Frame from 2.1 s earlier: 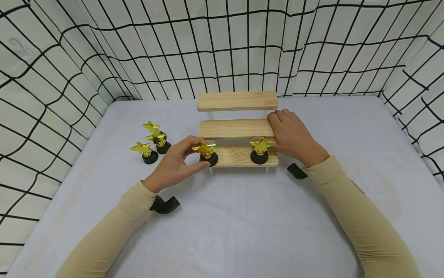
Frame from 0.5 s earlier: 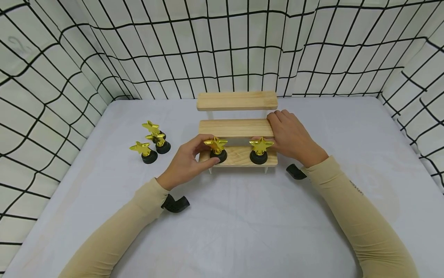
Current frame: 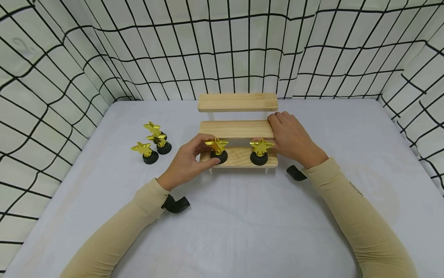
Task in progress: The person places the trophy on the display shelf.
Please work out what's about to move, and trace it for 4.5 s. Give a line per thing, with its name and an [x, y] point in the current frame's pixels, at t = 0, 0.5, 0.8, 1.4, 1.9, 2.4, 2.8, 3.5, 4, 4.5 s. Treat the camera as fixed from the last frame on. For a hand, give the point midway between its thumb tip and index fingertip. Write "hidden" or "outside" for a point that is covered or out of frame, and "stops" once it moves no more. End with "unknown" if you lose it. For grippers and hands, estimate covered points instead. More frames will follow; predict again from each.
left hand: [210, 151] [209, 151] [202, 149] [178, 137] [150, 132] [138, 135] [134, 137] [137, 143] [139, 146] [140, 149]

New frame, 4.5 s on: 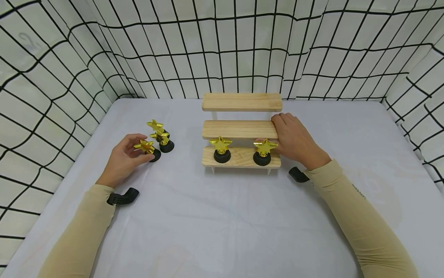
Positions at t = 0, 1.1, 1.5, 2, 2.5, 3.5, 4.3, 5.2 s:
gold star trophy with black base: [149, 151] [149, 149] [149, 150] [149, 150] [147, 151] [142, 143] [157, 131] [191, 126]
left hand: [143, 147] [144, 151] [144, 151] [145, 151] [143, 150] [136, 141] [146, 130] [173, 125]

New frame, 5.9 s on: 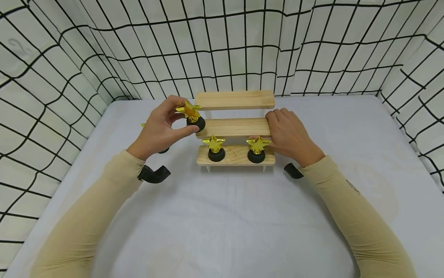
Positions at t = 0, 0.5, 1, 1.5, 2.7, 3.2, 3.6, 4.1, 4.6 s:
gold star trophy with black base: [192, 117] [210, 112] [222, 110] [237, 108] [257, 114] [260, 117] [259, 118] stops
left hand: [185, 119] [204, 114] [217, 113] [232, 110] [253, 115] [256, 118] [256, 120] [255, 120] [250, 118]

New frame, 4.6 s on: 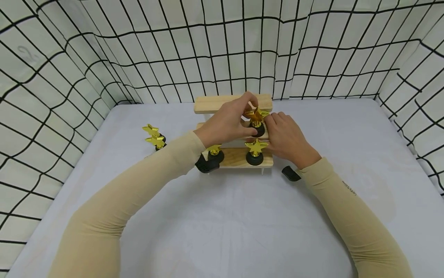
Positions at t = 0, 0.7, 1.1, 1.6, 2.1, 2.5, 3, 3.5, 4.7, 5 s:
left hand: [248, 121] [227, 114] [206, 108] [173, 102] [149, 110] [142, 119] [143, 129] [146, 134] [150, 138] [151, 140]

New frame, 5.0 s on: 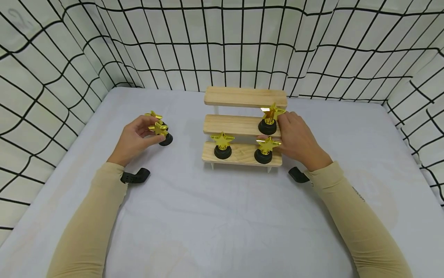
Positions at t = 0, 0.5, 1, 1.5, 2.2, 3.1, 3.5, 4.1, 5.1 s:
gold star trophy with black base: [162, 134] [163, 134] [164, 135] [165, 135] [166, 135] [165, 133] [167, 131] [168, 128] [171, 120]
left hand: [155, 130] [155, 134] [156, 136] [157, 136] [158, 137] [159, 134] [160, 133] [161, 129] [162, 121]

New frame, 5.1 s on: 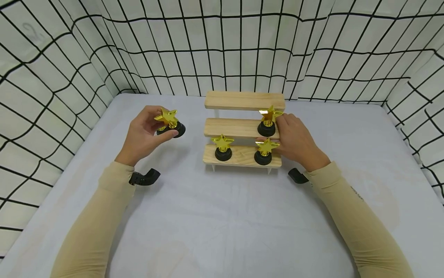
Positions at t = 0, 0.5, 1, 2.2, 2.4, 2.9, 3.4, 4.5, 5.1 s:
gold star trophy with black base: [173, 123] [176, 113] [191, 112] [213, 119] [214, 119] [218, 119] stops
left hand: [164, 124] [170, 115] [183, 112] [206, 118] [208, 119] [211, 120] [211, 121] [171, 108] [153, 108]

